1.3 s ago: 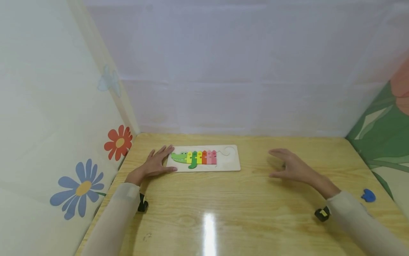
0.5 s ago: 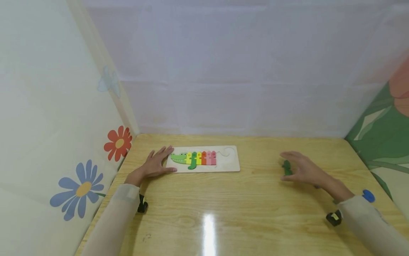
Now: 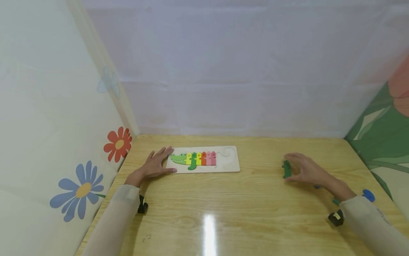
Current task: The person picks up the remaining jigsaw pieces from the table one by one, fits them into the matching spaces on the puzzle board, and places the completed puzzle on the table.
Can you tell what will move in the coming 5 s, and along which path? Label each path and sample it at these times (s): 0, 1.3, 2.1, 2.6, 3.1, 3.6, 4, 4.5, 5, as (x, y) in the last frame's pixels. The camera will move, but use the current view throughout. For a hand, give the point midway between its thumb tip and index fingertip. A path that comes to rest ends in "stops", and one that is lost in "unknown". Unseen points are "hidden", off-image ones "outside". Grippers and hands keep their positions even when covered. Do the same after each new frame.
dark green crocodile leg puzzle piece: (287, 169) (287, 169) (284, 168) (281, 166) (277, 165) (271, 165) (265, 163) (259, 161) (253, 160)
right hand: (278, 169) (278, 171) (275, 169) (272, 167) (268, 166) (261, 165) (256, 163) (250, 161) (244, 160)

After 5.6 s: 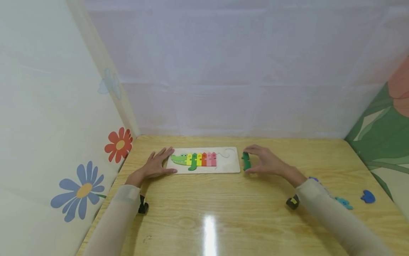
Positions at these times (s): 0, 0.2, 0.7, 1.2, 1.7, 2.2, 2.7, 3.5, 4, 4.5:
dark green crocodile leg puzzle piece: (247, 161) (244, 161) (239, 159) (234, 159) (229, 159) (225, 160) (222, 159) stops
right hand: (238, 162) (236, 162) (230, 160) (225, 160) (220, 160) (216, 161) (212, 160) (210, 160) stops

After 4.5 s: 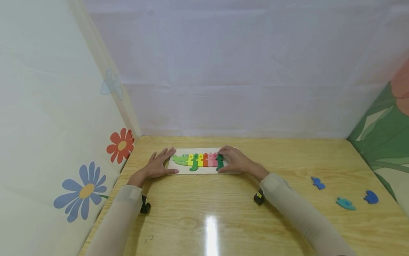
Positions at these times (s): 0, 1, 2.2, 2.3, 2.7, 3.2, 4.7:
right hand: (210, 162) (210, 163) (214, 163) (215, 162) (219, 162) (228, 163) (253, 166)

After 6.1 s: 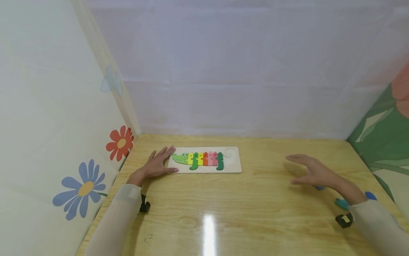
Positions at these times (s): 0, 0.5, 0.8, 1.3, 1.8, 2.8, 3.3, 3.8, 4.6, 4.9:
small blue notched puzzle piece: (319, 187) (319, 187) (319, 187) (319, 187) (319, 187) (317, 183) (316, 183) (314, 183) (305, 178) (300, 176)
right hand: (281, 170) (291, 173) (297, 176) (303, 181) (307, 184) (307, 184) (306, 185) (304, 184) (295, 180) (291, 178)

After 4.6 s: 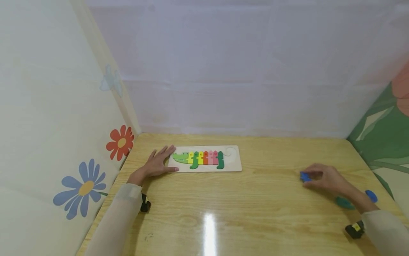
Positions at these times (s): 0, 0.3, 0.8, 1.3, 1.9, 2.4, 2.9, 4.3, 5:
small blue notched puzzle piece: (305, 177) (301, 175) (294, 172) (287, 168) (281, 164) (274, 162) (268, 159) (250, 154) (241, 154)
right hand: (296, 178) (291, 176) (285, 174) (277, 170) (272, 166) (264, 164) (259, 161) (241, 157) (231, 157)

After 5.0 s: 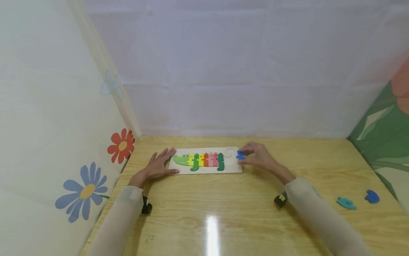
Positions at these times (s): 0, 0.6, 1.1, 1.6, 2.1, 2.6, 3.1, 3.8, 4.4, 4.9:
small blue notched puzzle piece: (241, 155) (235, 157) (231, 158) (228, 158) (227, 159) stops
right hand: (231, 158) (226, 159) (222, 160) (219, 160) (217, 161) (217, 161) (217, 161) (218, 161) (218, 161) (222, 160)

